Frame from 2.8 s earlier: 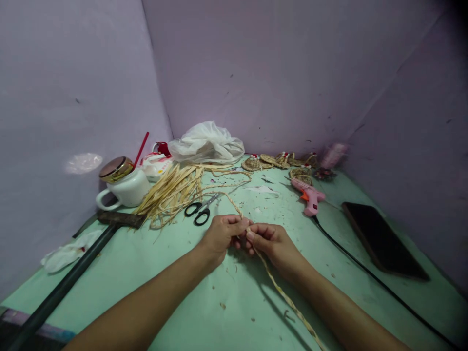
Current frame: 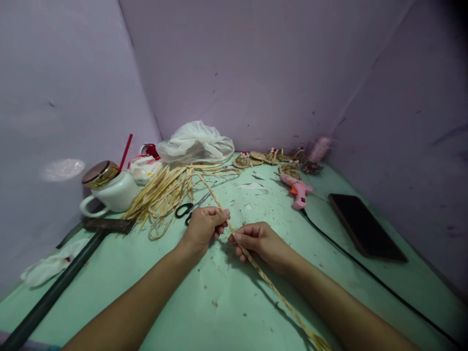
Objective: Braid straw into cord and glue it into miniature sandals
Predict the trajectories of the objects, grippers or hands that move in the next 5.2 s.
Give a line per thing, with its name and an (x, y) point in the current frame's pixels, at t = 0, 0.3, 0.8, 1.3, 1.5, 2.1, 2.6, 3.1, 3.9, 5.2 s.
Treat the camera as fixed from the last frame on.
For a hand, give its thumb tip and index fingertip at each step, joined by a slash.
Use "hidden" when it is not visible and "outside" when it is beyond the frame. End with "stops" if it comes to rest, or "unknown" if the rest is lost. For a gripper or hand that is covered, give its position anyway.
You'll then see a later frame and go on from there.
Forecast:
braided straw cord: (232, 230) (230, 229) (232, 226) (232, 226) (232, 228) (230, 226) (228, 226) (233, 231) (228, 232) (222, 246)
left hand: (233, 211)/(225, 221) (230, 209)/(225, 219) (228, 209)/(229, 214) (227, 210)/(230, 214) (227, 210)/(229, 213) (227, 208)/(225, 216) (223, 205)/(222, 215) (232, 215)/(225, 223) (225, 210)/(220, 218) (222, 204)/(223, 220)
right hand: (232, 236)/(232, 243) (233, 241)/(229, 244) (233, 249)/(236, 243) (232, 254)/(235, 245) (232, 255)/(235, 244) (233, 245)/(231, 246) (232, 242)/(230, 244) (237, 228)/(234, 241) (229, 251)/(230, 255) (227, 260)/(241, 275)

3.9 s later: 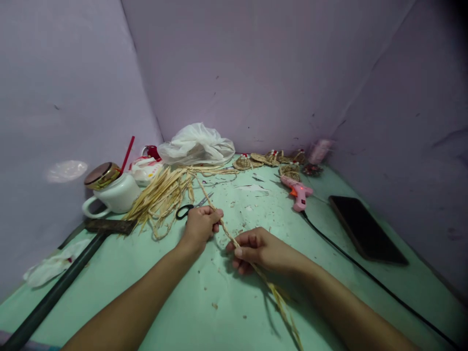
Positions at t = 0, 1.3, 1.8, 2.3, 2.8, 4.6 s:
braided straw cord: (228, 234) (222, 247) (224, 241) (250, 203) (238, 208) (281, 182)
black-handled scissors: (189, 209) (189, 209) (189, 209) (189, 209) (189, 209) (179, 207)
left hand: (225, 211)/(220, 220) (222, 206)/(223, 221) (225, 203)/(225, 216) (224, 225)/(219, 242) (169, 206)/(172, 209) (171, 206)/(174, 207)
right hand: (229, 253)/(230, 257) (227, 262)/(241, 277) (236, 267)/(255, 283) (251, 214)/(245, 223) (255, 220)/(256, 234) (329, 184)/(312, 180)

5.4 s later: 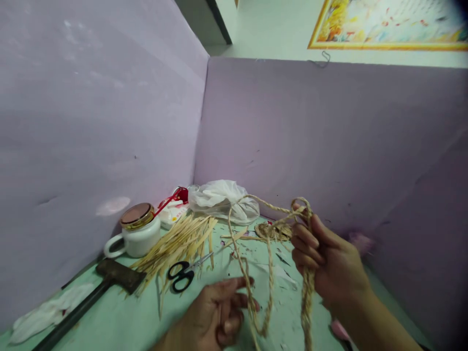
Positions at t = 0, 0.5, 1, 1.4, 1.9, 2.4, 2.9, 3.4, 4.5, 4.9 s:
braided straw cord: (292, 213) (255, 225) (220, 212) (205, 260) (281, 345) (283, 331) outside (268, 286) (239, 286) (243, 287)
left hand: (238, 283)/(248, 284) (200, 243)/(201, 253) (210, 268)/(206, 269) (245, 330)/(230, 341) (272, 344)/(266, 342) outside (241, 278)/(245, 266) (271, 312)/(278, 315) outside outside
right hand: (309, 216)/(302, 215) (274, 192)/(267, 194) unknown

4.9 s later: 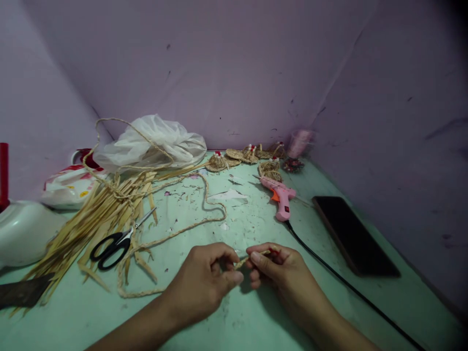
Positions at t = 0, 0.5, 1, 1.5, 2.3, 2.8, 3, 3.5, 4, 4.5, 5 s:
braided straw cord: (175, 233) (176, 233) (178, 233) (177, 234) (177, 238) (181, 236) stops
left hand: (239, 270)/(236, 274) (234, 269)/(234, 283) (235, 272)/(233, 286) (236, 275)/(238, 291) (240, 287)/(243, 304) (232, 295)/(243, 302) (236, 286)/(241, 287) (234, 283)/(244, 288) (222, 263)/(231, 259) (222, 266)/(232, 262) (220, 266)/(230, 265)
right hand: (247, 254)/(247, 255) (252, 246)/(249, 251) (251, 246)/(253, 258) (253, 252)/(252, 263) (251, 261)/(251, 279) (249, 259)/(245, 270) (248, 268)/(245, 272) (246, 262)/(250, 280) (251, 268)/(243, 250) (255, 263)/(247, 253) (257, 268)/(248, 266)

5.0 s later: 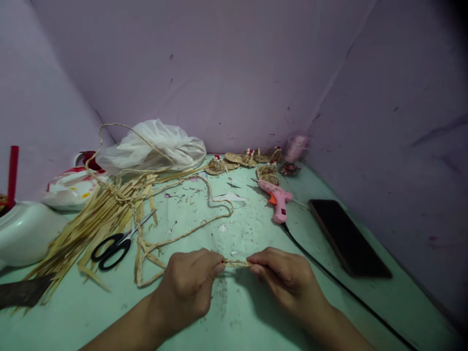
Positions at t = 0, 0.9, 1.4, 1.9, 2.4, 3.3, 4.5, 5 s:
left hand: (218, 266)/(228, 265) (217, 277)/(228, 281) (219, 270)/(226, 280) (219, 270)/(224, 277) (227, 276)/(231, 286) (232, 275)/(244, 277) (228, 269)/(235, 273) (224, 272)/(232, 278)
right hand: (254, 268)/(246, 266) (241, 288)/(235, 268) (246, 274)/(241, 277) (252, 273)/(251, 281) (239, 281)/(241, 294) (242, 276)/(249, 289) (259, 281)/(259, 287) (255, 277)/(246, 267)

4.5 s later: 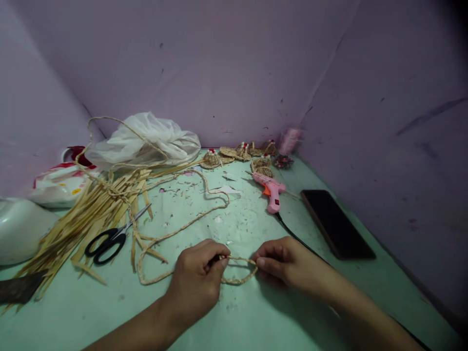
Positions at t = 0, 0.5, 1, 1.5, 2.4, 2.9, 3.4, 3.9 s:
left hand: (224, 257)/(230, 260) (220, 261)/(228, 265) (222, 267)/(228, 275) (227, 272)/(231, 273) (225, 266)/(232, 270) (226, 266)/(231, 267) (226, 262)/(232, 264) (224, 263)/(230, 267)
right hand: (253, 267)/(253, 272) (249, 263)/(240, 255) (248, 261)/(241, 257) (249, 259)/(243, 257) (245, 265)/(239, 262) (246, 259)/(239, 256) stops

